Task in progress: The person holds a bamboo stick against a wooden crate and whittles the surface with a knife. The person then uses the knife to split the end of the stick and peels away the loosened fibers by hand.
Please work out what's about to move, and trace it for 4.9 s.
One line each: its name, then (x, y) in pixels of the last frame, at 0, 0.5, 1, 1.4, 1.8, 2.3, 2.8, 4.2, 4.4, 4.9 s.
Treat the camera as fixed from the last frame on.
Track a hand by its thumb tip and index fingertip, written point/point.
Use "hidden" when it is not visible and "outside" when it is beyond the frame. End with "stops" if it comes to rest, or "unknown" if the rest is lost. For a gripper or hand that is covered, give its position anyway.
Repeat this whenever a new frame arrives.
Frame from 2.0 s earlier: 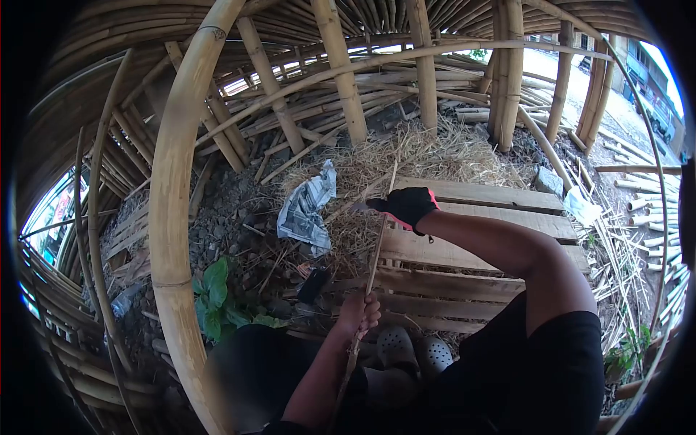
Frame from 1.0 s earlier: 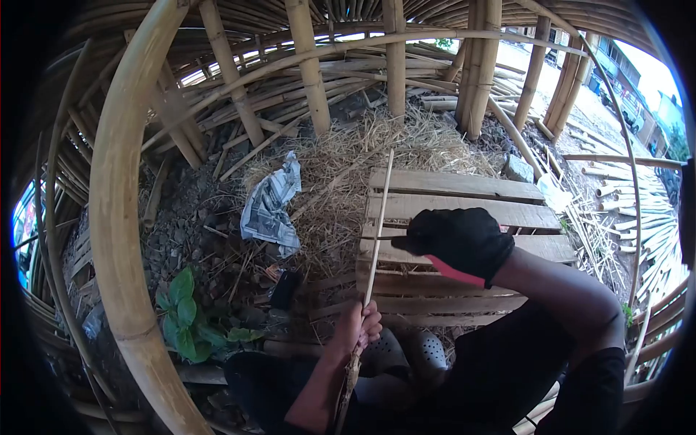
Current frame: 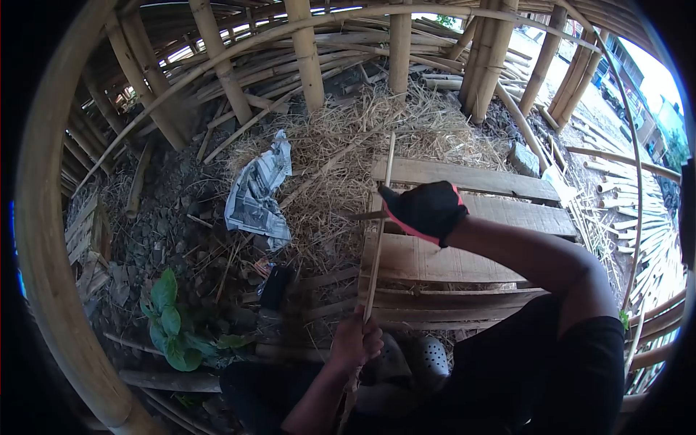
thin bamboo stick: (373, 278) (372, 285) (393, 309) (403, 310) (395, 305) (389, 301) (388, 299) stops
small knife: (378, 215) (392, 208) (393, 277) (418, 249) (394, 277) (393, 268) (396, 255) (399, 262) (396, 260) (412, 192)
left hand: (356, 300)/(365, 328) (358, 298)/(365, 324) (378, 329)/(392, 347) (381, 331)/(397, 341) (384, 312)/(395, 335) (376, 307)/(379, 337) (373, 308)/(379, 337) stops
right hand: (387, 208)/(395, 203) (404, 201)/(397, 180) (396, 278)/(425, 270) (420, 257)/(440, 277) (412, 274)/(436, 271) (400, 258)/(418, 260) (400, 235)/(427, 243) (408, 243)/(426, 242) (403, 238)/(426, 246) (421, 185)/(441, 202)

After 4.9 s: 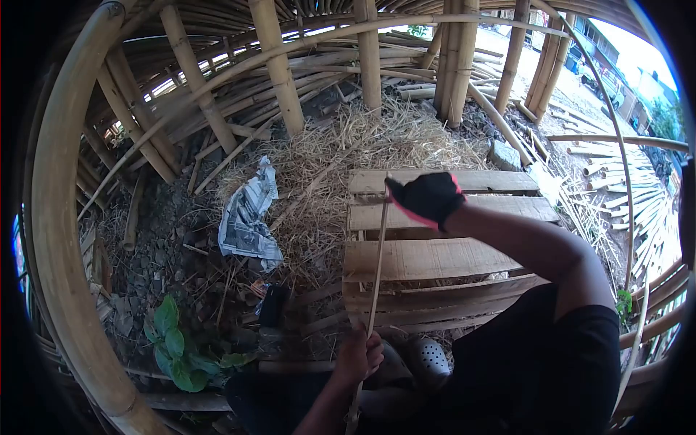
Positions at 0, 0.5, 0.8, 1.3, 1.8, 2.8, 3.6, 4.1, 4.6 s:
small knife: (384, 200) (382, 196) (382, 207) (374, 223) (376, 175) (383, 192) (388, 189) (378, 206) (387, 198)
right hand: (390, 192)/(413, 206) (386, 195)/(415, 200) (388, 189)/(417, 210) (376, 197)/(402, 215) (380, 176)/(402, 197) (397, 165)/(410, 196) (404, 159)/(418, 191) (392, 175)/(409, 207) (399, 184)/(406, 179)

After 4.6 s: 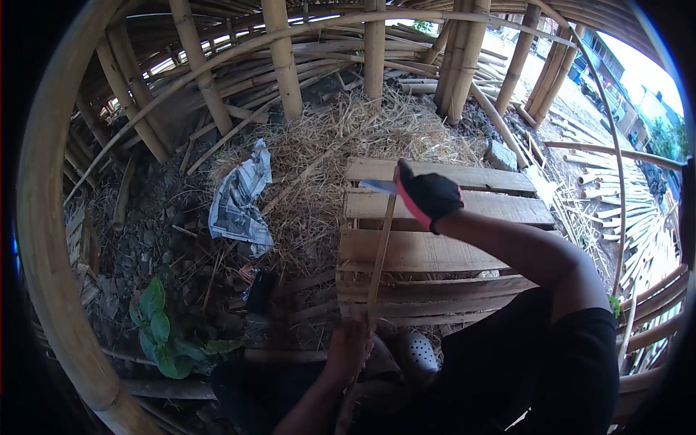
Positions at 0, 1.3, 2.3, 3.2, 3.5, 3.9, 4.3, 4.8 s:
small knife: (386, 187) (379, 203) (376, 191) (359, 257) (355, 266) (354, 246) (362, 203) (356, 217)
left hand: (360, 311)/(373, 333) (354, 306)/(367, 332) (354, 308)/(363, 335) (355, 305)/(365, 332) (355, 304)/(365, 331) (353, 308)/(369, 329) (351, 307)/(358, 333) (347, 307)/(355, 333)
right hand: (400, 173)/(406, 170) (392, 206)/(400, 217) (391, 198)/(403, 209) (370, 246)/(399, 264) (366, 254)/(387, 258) (367, 263)/(372, 260) (373, 197)/(381, 216) (365, 213)/(385, 234)

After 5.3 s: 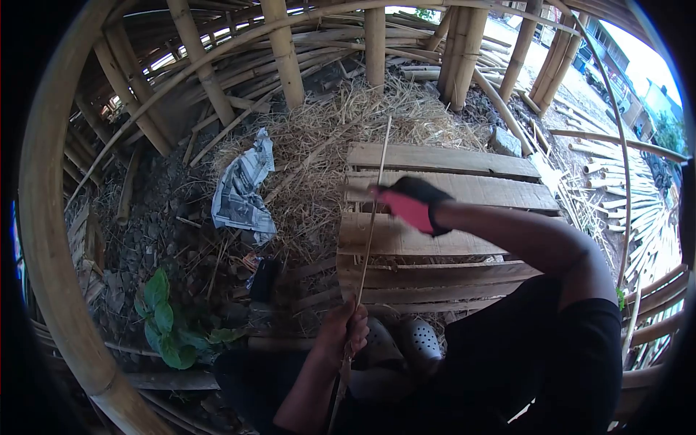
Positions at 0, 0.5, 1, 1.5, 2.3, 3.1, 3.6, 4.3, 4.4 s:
small knife: (368, 192) (372, 174) (368, 197) (368, 200) (356, 237) (367, 189) (376, 174) (357, 232) (362, 224)
left hand: (347, 291)/(357, 317) (347, 291)/(354, 318) (347, 290)/(356, 315) (347, 291)/(359, 313) (344, 284)/(361, 303) (345, 313)/(356, 336) (346, 310)/(357, 336) (346, 307)/(363, 332) (348, 302)/(364, 329)
right hand: (372, 187)/(396, 211) (375, 181)/(395, 197) (375, 182)/(392, 209) (374, 190)/(397, 208) (364, 211)/(385, 227) (382, 163)/(396, 186) (388, 156)/(402, 181) (370, 194)/(390, 214) (371, 200)/(392, 218)

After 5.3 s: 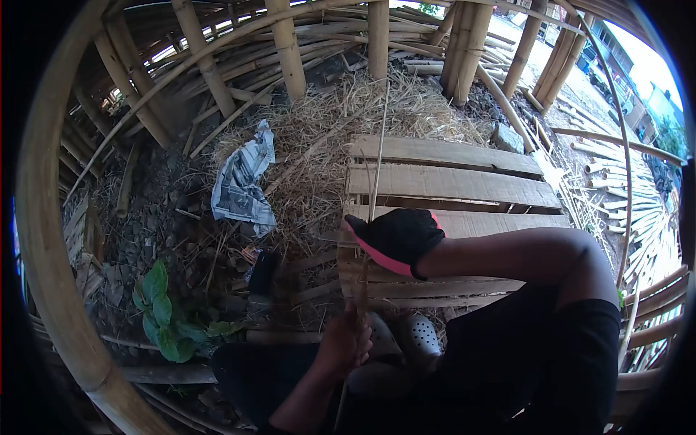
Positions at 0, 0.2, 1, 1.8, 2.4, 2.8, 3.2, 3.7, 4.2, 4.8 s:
thin bamboo stick: (364, 266) (362, 280) (372, 226) (375, 240) (377, 240) (378, 240) (378, 251) (365, 285) (365, 278) (370, 261)
small knife: (348, 239) (346, 256) (345, 262) (405, 74) (439, 47) (379, 166) (358, 224) (362, 267) (361, 265) (382, 182)
right hand: (354, 228)/(380, 242) (348, 235)/(374, 249) (354, 232)/(363, 257) (447, 69)/(425, 55) (471, 21)/(457, 63) (387, 146)/(396, 156) (365, 209)/(388, 213) (375, 280)/(363, 263) (366, 254)/(398, 253) (388, 163)/(413, 186)

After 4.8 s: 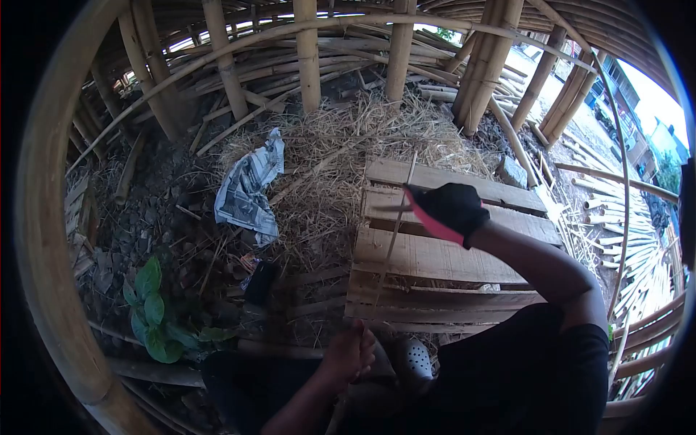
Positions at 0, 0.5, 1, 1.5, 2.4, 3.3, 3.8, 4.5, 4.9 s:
thin bamboo stick: (381, 285) (399, 287) (364, 274) (373, 284) (373, 286) stops
small knife: (400, 209) (478, 142) (411, 163) (370, 268) (406, 170) (472, 134) (377, 257) (405, 196) (408, 193)
left hand: (357, 314)/(363, 344) (368, 334)/(371, 357) (349, 323)/(366, 328) (360, 331)/(366, 335) (357, 310)/(367, 330) (356, 318)/(366, 337) (355, 319)/(368, 337) (357, 324)/(369, 342) (353, 325)/(368, 345)
right hand: (410, 191)/(428, 215) (470, 130)/(484, 144) (426, 173)/(432, 175) (382, 254)/(406, 245) (414, 168)/(448, 178) (479, 121)/(482, 149) (383, 247)/(405, 253) (410, 187)/(429, 209) (412, 180)/(426, 198)

